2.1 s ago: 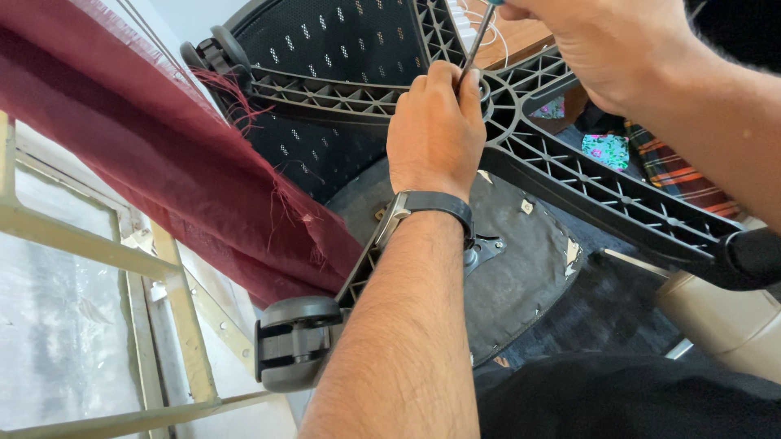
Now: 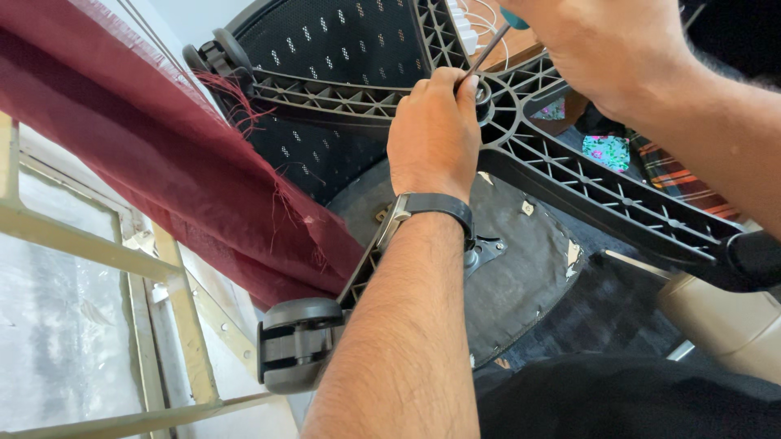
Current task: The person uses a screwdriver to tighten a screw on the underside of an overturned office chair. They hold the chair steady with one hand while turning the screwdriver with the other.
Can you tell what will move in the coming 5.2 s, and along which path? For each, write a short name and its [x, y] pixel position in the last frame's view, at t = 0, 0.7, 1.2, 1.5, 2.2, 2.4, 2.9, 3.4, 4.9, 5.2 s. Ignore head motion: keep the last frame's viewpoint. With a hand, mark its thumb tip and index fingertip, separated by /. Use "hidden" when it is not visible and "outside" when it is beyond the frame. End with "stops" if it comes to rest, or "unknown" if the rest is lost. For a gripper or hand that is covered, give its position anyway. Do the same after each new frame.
teal-handled screwdriver: [500, 33] [499, 27] [499, 24] [501, 20] [494, 29] [484, 28] [479, 31] [480, 33] [482, 34] [491, 32]
left hand: [471, 76]/[463, 84] [472, 75]/[463, 80] [472, 77]/[464, 81] [471, 75]/[467, 66] [475, 75]/[470, 76] [471, 74]/[466, 80] [467, 77]/[463, 66] [476, 74]/[464, 80] [483, 83]/[474, 85] [484, 83]/[472, 89]

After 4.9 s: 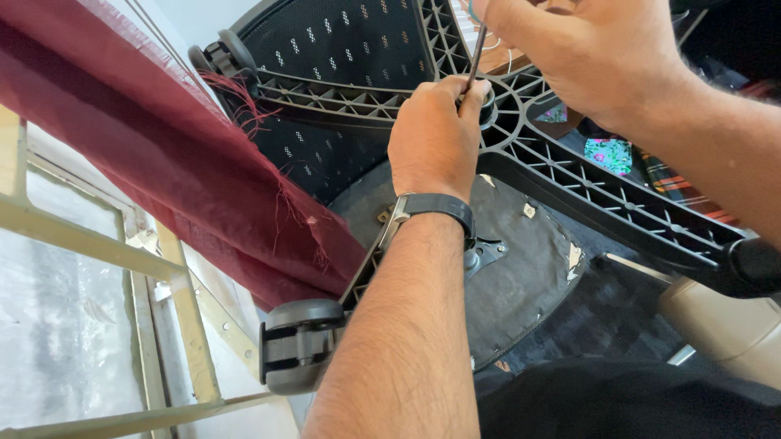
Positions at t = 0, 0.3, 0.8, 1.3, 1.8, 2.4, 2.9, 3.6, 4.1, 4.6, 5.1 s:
teal-handled screwdriver: [482, 34] [491, 32] [496, 25] [504, 25] stops
right hand: [497, 6]/[509, 29] outside/[501, 7] outside/[527, 4] outside/[512, 5] outside outside/[513, 5] outside/[511, 7] outside outside outside/[531, 2] outside/[515, 0]

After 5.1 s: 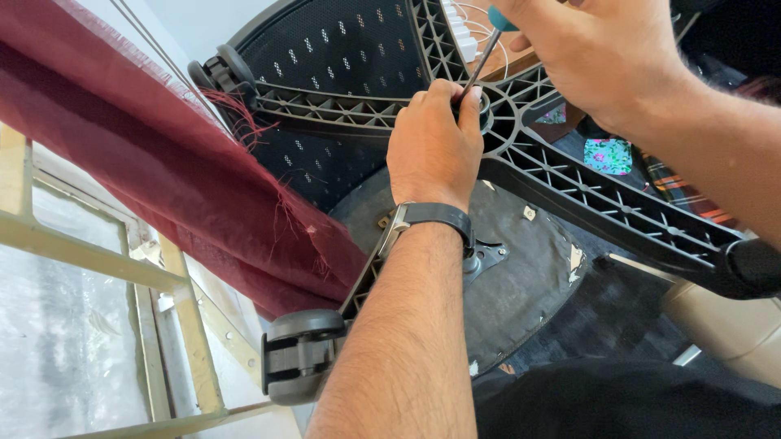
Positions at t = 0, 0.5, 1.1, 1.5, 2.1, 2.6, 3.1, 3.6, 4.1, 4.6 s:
teal-handled screwdriver: [497, 35] [493, 32] [492, 30] [485, 40] [479, 52] [476, 51] [478, 57] [465, 55] [473, 54] [472, 50]
left hand: [476, 92]/[460, 102] [475, 92]/[459, 101] [476, 90]/[461, 102] [478, 88]/[463, 97] [478, 90]/[459, 86] [477, 77]/[466, 89] [481, 77]/[458, 95] [478, 82]/[453, 87] [474, 79]/[464, 79] [472, 77]/[464, 81]
right hand: outside/[503, 15] [514, 1]/[512, 10] [519, 1]/[519, 25] [503, 6]/[509, 30] [497, 30]/[502, 50] [489, 19]/[493, 41] [462, 28]/[484, 57] [477, 26]/[473, 42] [492, 5]/[485, 28] outside/[485, 14]

